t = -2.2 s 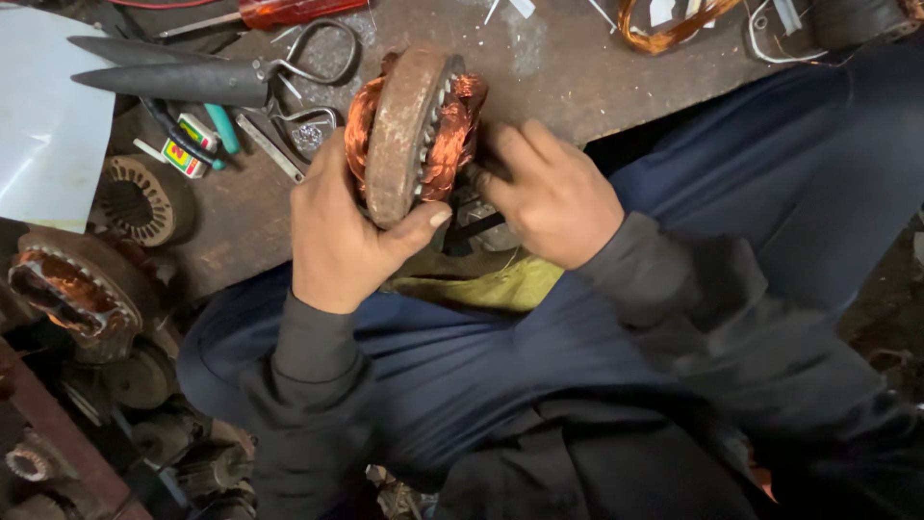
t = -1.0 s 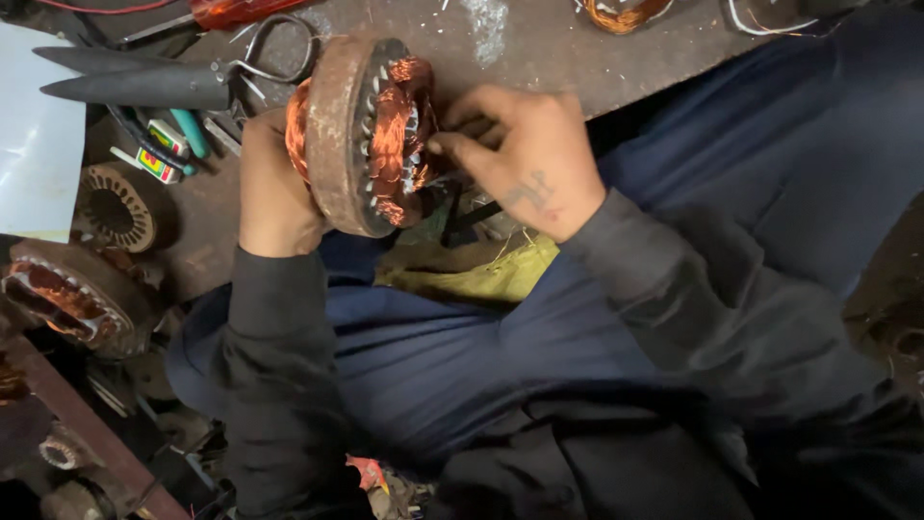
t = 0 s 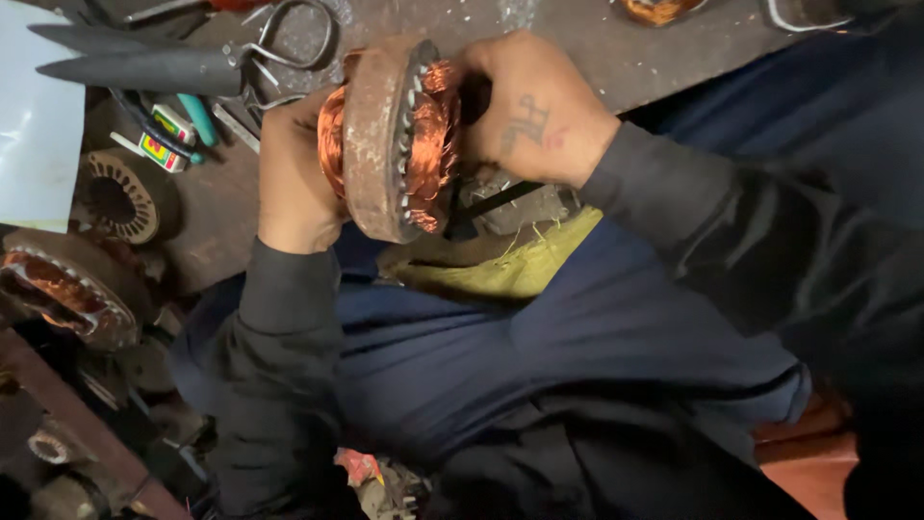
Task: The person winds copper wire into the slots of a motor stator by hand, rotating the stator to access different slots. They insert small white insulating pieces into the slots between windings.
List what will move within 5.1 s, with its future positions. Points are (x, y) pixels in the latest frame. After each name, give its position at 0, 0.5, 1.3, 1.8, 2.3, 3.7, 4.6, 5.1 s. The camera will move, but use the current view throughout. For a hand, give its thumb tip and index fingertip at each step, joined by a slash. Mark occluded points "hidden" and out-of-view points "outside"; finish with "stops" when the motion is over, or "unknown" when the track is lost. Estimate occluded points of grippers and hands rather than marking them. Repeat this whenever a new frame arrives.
motor stator with copper windings: (388, 137) (370, 111) (389, 124) (373, 119) (384, 114) (369, 127) (381, 99) (389, 125)
left hand: (379, 121)/(385, 96) (328, 98)/(359, 89) (377, 109)/(377, 78) (346, 120)/(314, 69) (321, 153)/(312, 114) (348, 127)/(340, 98) (348, 143)/(355, 92) (346, 147)/(359, 102)
right hand: (462, 140)/(450, 89) (496, 135)/(486, 97) (486, 177)/(479, 147) (483, 177)/(472, 143) (460, 157)/(443, 106) (549, 91)/(545, 32) (452, 149)/(458, 115) (471, 141)/(471, 108)

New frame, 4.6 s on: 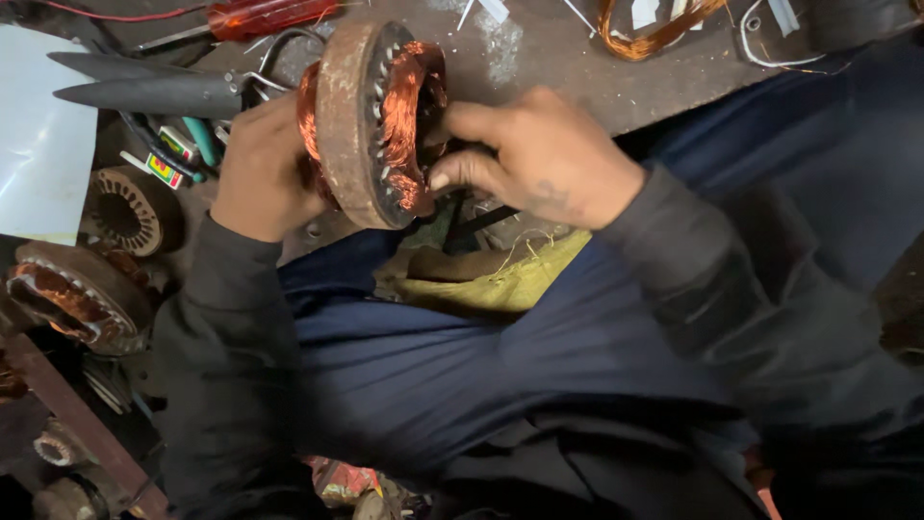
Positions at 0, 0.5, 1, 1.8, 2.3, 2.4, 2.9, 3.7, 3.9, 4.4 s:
motor stator with copper windings: (371, 123) (378, 146) (378, 161) (375, 134) (370, 97) (368, 95) (365, 85) (377, 108) stops
left hand: (342, 162)/(348, 115) (340, 167)/(351, 125) (358, 167)/(355, 135) (349, 148)/(347, 117) (331, 80)/(314, 76) (337, 79)/(310, 74) (355, 113)/(338, 92) (378, 129)/(361, 110) (379, 146)/(360, 120) (381, 144)/(367, 111)
right hand: (436, 170)/(443, 138) (455, 163)/(455, 131) (458, 177)/(458, 152) (451, 166)/(448, 139) (484, 138)/(477, 102) (469, 159)/(448, 125) (463, 168)/(424, 120) (472, 182)/(432, 130) (486, 174)/(437, 112) (478, 174)/(444, 120)

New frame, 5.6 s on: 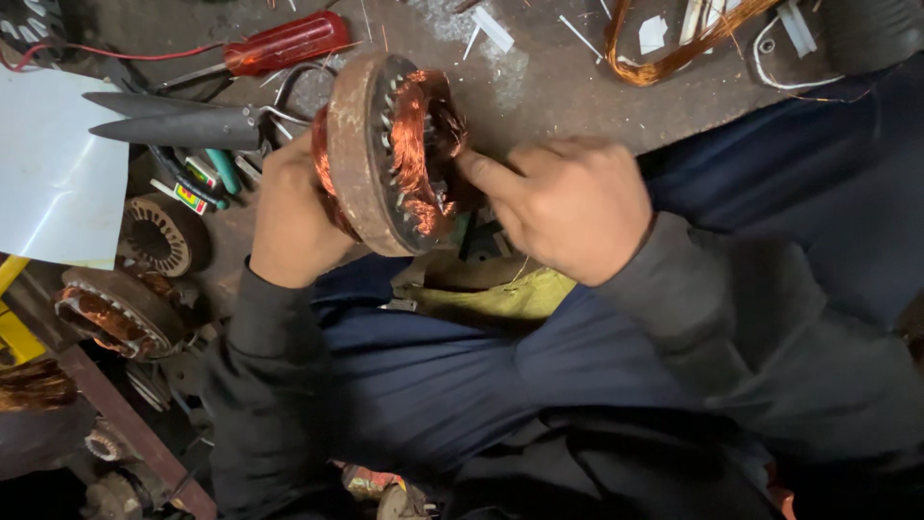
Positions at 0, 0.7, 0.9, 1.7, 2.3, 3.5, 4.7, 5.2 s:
motor stator with copper windings: (387, 155) (393, 144) (383, 154) (389, 180) (381, 175) (378, 192) (378, 185) (384, 191)
left hand: (387, 186)/(373, 144) (351, 198)/(327, 182) (373, 210)/(357, 181) (369, 188)/(357, 177) (389, 190)/(370, 165) (386, 214)/(364, 163) (383, 205)/(362, 148) (394, 262)/(388, 213)
right hand: (496, 179)/(465, 149) (485, 187)/(473, 169) (482, 195)/(470, 174) (488, 191)/(480, 172) (474, 198)/(467, 170) (470, 212)/(462, 190) (462, 210)/(459, 187) (470, 194)/(458, 167)

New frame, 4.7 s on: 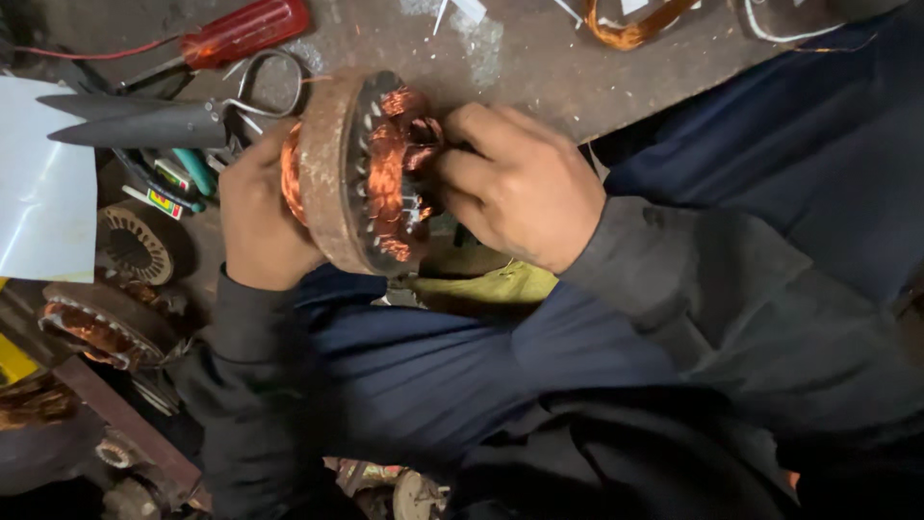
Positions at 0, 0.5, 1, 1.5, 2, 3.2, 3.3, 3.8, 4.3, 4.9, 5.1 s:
motor stator with copper windings: (360, 173) (366, 180) (353, 177) (364, 170) (360, 169) (364, 157) (362, 160) (362, 154) (371, 159) (368, 156) (366, 166)
left hand: (367, 194)/(340, 136) (384, 252)/(373, 202) (383, 245)/(364, 181) (386, 241)/(366, 190) (392, 243)/(373, 183) (367, 224)/(347, 182) (372, 222)/(350, 177) (397, 231)/(361, 195) (394, 227)/(362, 191) (374, 213)/(350, 193) (387, 227)/(363, 195)
right hand: (449, 193)/(443, 169) (455, 176)/(441, 149) (453, 196)/(439, 168) (457, 193)/(443, 165) (452, 193)/(434, 154) (456, 194)/(450, 172) (454, 197)/(451, 173) (453, 194)/(441, 168) (463, 184)/(450, 158) (461, 193)/(443, 162) (463, 193)/(439, 159)

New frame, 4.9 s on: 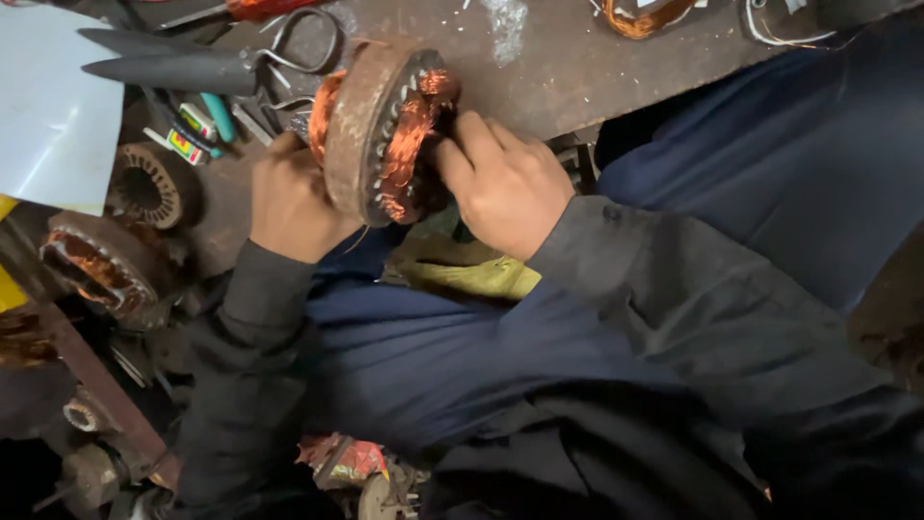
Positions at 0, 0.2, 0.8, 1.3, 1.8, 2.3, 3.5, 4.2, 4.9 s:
motor stator with copper windings: (381, 131) (378, 139) (382, 136) (386, 148) (396, 144) (401, 145) (401, 147) (399, 150) (388, 149)
large black scissors: (231, 72) (231, 72) (231, 72) (231, 72) (166, 49) (198, 66) stops
teal-handled pliers: (199, 117) (199, 117) (199, 117) (199, 117) (167, 110) (197, 127) stops
left hand: (379, 189)/(359, 166) (388, 203)/(371, 168) (388, 196)/(373, 156) (337, 155)/(333, 105) (291, 119)/(279, 99) (389, 138)/(380, 76) (404, 143)/(398, 90) (397, 133)/(397, 98) (389, 131)/(394, 104)
right hand: (461, 176)/(448, 144) (463, 177)/(445, 141) (467, 179)/(442, 140) (461, 181)/(444, 157) (467, 184)/(451, 157) (486, 183)/(484, 152) (444, 154)/(458, 126) (460, 161)/(466, 151) (445, 157)/(469, 148)

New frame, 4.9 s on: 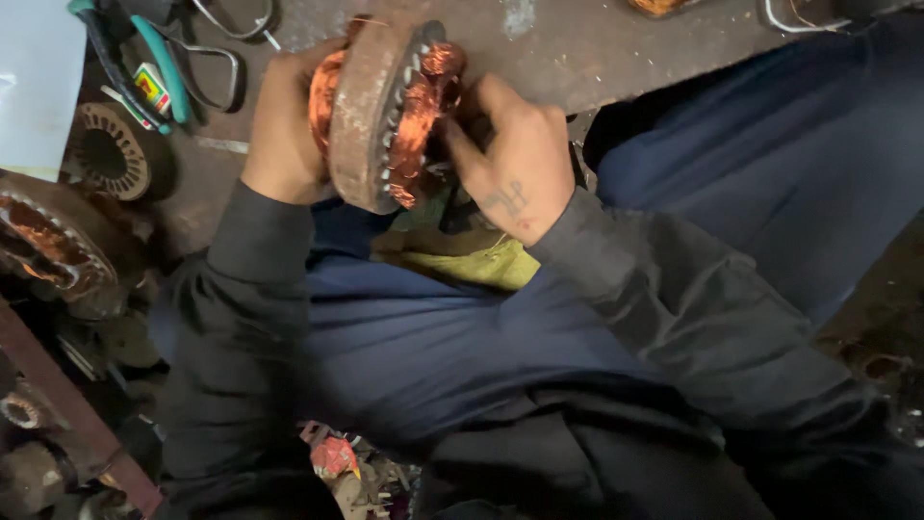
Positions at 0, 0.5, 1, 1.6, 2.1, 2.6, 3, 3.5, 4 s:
motor stator with copper windings: (383, 113) (386, 112) (392, 116) (411, 131) (419, 130) (393, 119) (401, 119) (398, 99) (378, 113)
left hand: (384, 93)/(388, 62) (380, 84)/(382, 33) (383, 90)/(392, 71) (366, 83)/(345, 68) (381, 103)/(357, 85) (366, 99)/(344, 67) (374, 100)/(355, 68) (369, 98)/(351, 56) (342, 96)/(300, 62)
right hand: (446, 124)/(473, 115) (457, 127)/(473, 54) (456, 119)/(461, 71) (450, 151)/(425, 84) (462, 138)/(426, 95) (458, 130)/(464, 104) (460, 131)/(473, 119) (453, 122)/(476, 92) (432, 140)/(438, 72)

